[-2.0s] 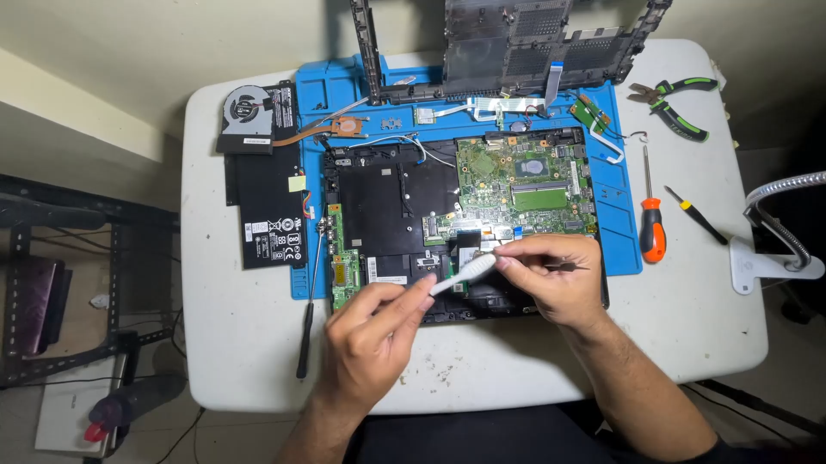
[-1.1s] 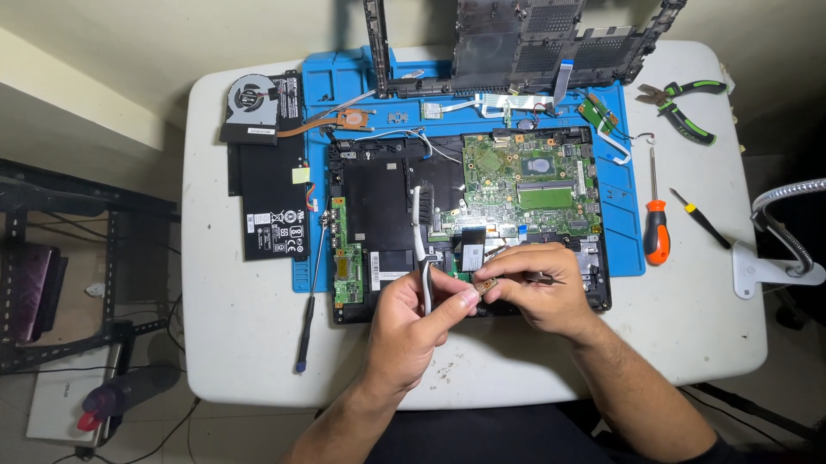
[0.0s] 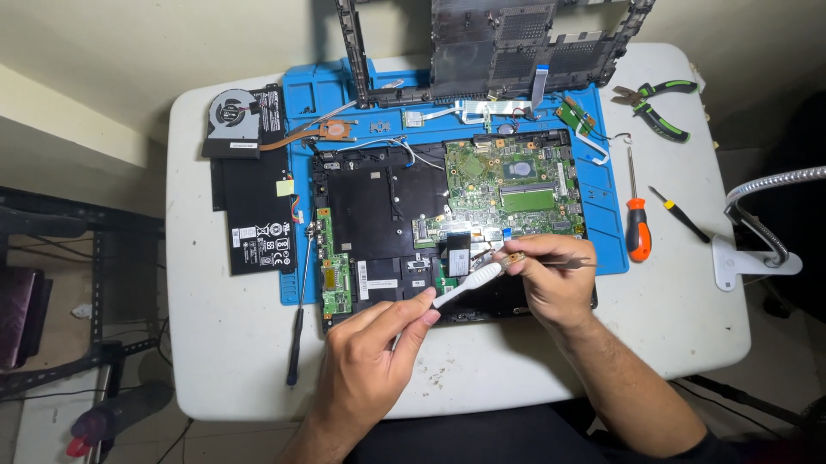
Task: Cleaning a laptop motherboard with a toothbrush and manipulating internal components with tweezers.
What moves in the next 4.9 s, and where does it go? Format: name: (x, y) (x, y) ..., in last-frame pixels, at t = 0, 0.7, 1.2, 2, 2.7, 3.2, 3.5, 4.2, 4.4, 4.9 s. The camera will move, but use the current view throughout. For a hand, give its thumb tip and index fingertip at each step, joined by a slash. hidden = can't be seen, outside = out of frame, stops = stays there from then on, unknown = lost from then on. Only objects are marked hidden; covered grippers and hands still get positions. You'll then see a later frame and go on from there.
white and black toothbrush: (436, 302) (438, 300) (437, 307) (438, 310) (433, 309) (446, 309) (417, 283) (435, 296) (408, 268) (450, 294)
metal tweezers: (552, 262) (536, 268) (544, 267) (545, 270) (542, 271) (527, 284) (539, 263) (526, 271) (521, 276) (530, 274)
small green circuit board: (510, 259) hidden hidden hidden hidden hidden (503, 266) (489, 269) (478, 279) (487, 276)
left hand: (431, 318)/(433, 295) (436, 316)/(434, 294) (433, 324)/(433, 302) (434, 327)/(431, 306) (429, 327)/(428, 304) (444, 326)/(441, 304) (416, 305)/(405, 279) (455, 289)/(456, 280) (457, 289)/(460, 288) (442, 307)/(439, 307)
right hand: (505, 255)/(509, 245) (493, 270)/(495, 257) (502, 269)/(504, 256) (502, 273)/(504, 260) (502, 279)/(498, 264) (480, 281)/(482, 278) (508, 260)/(507, 248) (485, 272)/(482, 258) (491, 295)/(479, 262) (486, 280)/(486, 271)

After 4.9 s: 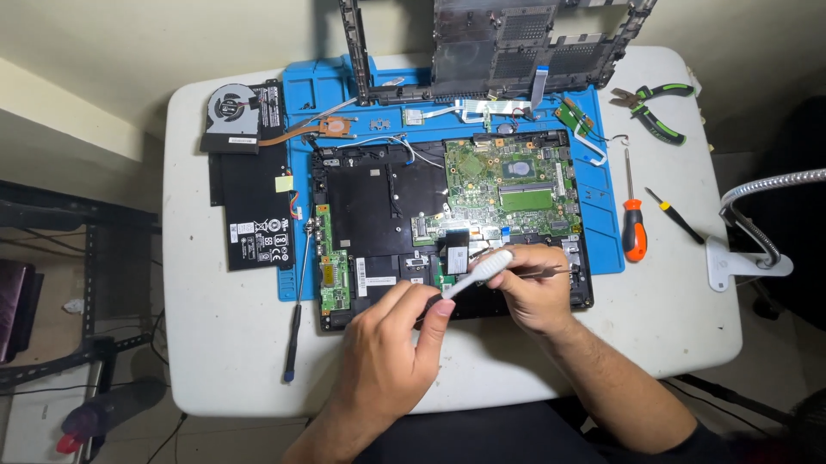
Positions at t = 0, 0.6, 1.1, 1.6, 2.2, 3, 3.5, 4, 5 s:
white and black toothbrush: (450, 291) (418, 284) (435, 299) (419, 308) (429, 326) (359, 290) (375, 295) (381, 295) (373, 285)
metal tweezers: (529, 272) (531, 269) (518, 277) (496, 280) (486, 293) hidden hidden hidden hidden
small green circuit board: (486, 273) (496, 270) (484, 284) (465, 329) (462, 338) (436, 276) (437, 284) (439, 287) (422, 281)
left hand: (443, 304)/(439, 303) (469, 299)/(450, 270) (483, 307)/(469, 290) (445, 322)/(449, 310) (456, 341)/(460, 318) (377, 284)/(374, 271) (395, 286)/(398, 275) (399, 287)/(404, 278) (391, 279)/(391, 263)
right hand: (485, 278)/(485, 269) (498, 277)/(494, 262) (492, 281)/(485, 275) (473, 328)/(449, 326) (463, 336)/(440, 307) (472, 281)/(450, 264) (470, 285)/(447, 267) (468, 285)/(447, 275) (458, 275)/(448, 271)

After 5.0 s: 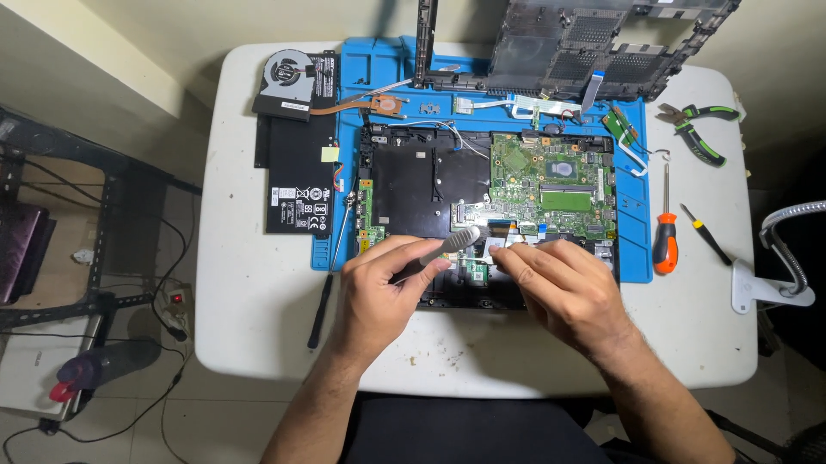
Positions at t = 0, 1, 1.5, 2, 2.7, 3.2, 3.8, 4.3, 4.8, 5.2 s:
white and black toothbrush: (422, 260) (428, 279) (427, 278) (426, 277) (428, 276) (427, 276) (428, 276) (427, 276) (416, 267) (438, 266)
metal tweezers: hidden (442, 143) (437, 142) (436, 143) (438, 143) (433, 146) (433, 151) (437, 155) (453, 149) (524, 185)
small green circuit board: (470, 263) (409, 143) stops
left hand: (441, 257)/(443, 242) (424, 287)/(414, 255) (422, 289)/(416, 253) (422, 287)/(416, 253) (421, 289)/(416, 253) (421, 290)/(416, 252) (421, 288)/(416, 252) (421, 288)/(415, 252) (405, 282)/(406, 251) (450, 273)/(448, 245)
right hand: (507, 261)/(496, 256) (467, 149)/(443, 136) (456, 144)/(437, 141) (452, 147)/(436, 143) (455, 149)/(439, 144) (444, 148)/(431, 144) (448, 156)/(439, 152) (448, 166)/(441, 158) (469, 167)/(451, 173) (537, 166)/(523, 164)

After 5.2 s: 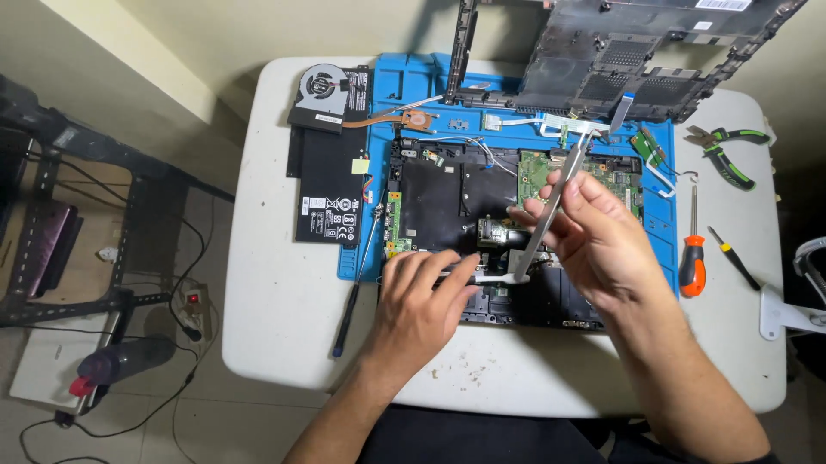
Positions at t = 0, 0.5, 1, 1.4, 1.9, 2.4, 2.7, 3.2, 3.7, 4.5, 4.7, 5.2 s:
metal tweezers: (552, 204) (453, 243) (398, 160) (403, 152) (406, 146) (404, 146) (408, 133) (413, 131) (414, 122) (416, 121) (422, 114) (431, 112)
left hand: (475, 287)/(475, 260) (468, 238)/(474, 224) (413, 161)/(419, 157) (418, 158)/(421, 150) (423, 155)/(425, 147) (421, 156)/(421, 148) (423, 148)/(427, 139) (425, 147)/(429, 140) (427, 143)/(426, 129) (427, 142)/(428, 126) (431, 137)/(428, 127) (434, 137)/(432, 129)
right hand: (567, 186)/(552, 183) (491, 236)/(463, 230) (423, 420)/(416, 403) (428, 408)/(420, 396) (429, 407)/(419, 392) stops

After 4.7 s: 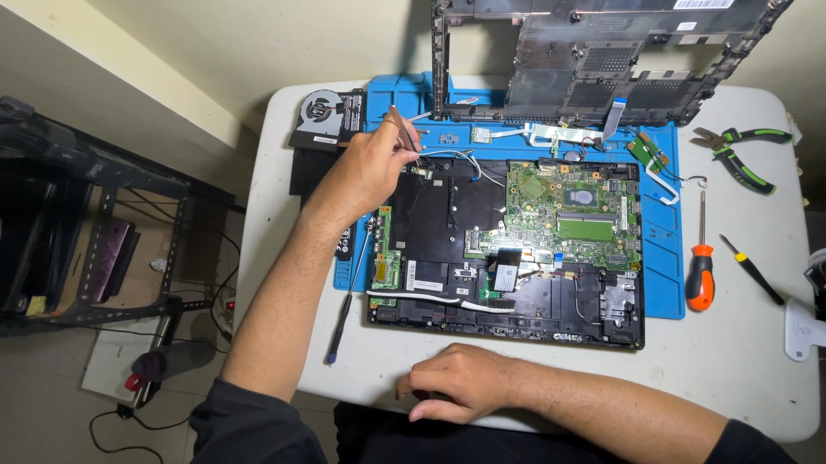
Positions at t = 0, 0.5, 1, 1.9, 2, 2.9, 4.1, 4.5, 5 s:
metal tweezers: (403, 133) (412, 130) (402, 135) (403, 152) (402, 152) (385, 157) (394, 143) (399, 134) (408, 134)
left hand: (413, 153)/(410, 144) (416, 153)/(414, 146) (409, 156)/(405, 149) (411, 164)/(412, 157) (410, 164)/(412, 157) (394, 166)/(395, 165) (403, 155)/(402, 152) (410, 154)/(407, 143) (415, 154)/(411, 150)

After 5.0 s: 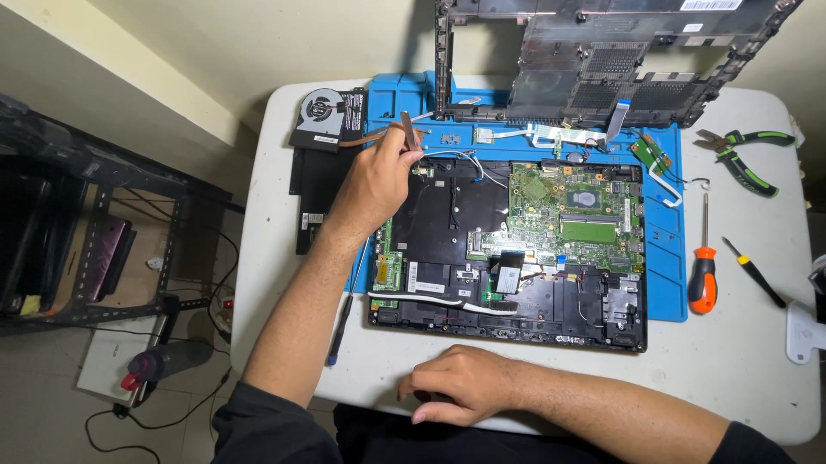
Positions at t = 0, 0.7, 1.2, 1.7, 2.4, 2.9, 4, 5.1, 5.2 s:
metal tweezers: (410, 134) (395, 125) (398, 142) stops
left hand: (417, 155)/(414, 151) (403, 144)/(407, 135) (403, 155)/(408, 146) (403, 158)/(407, 150) (410, 158)/(411, 147) stops

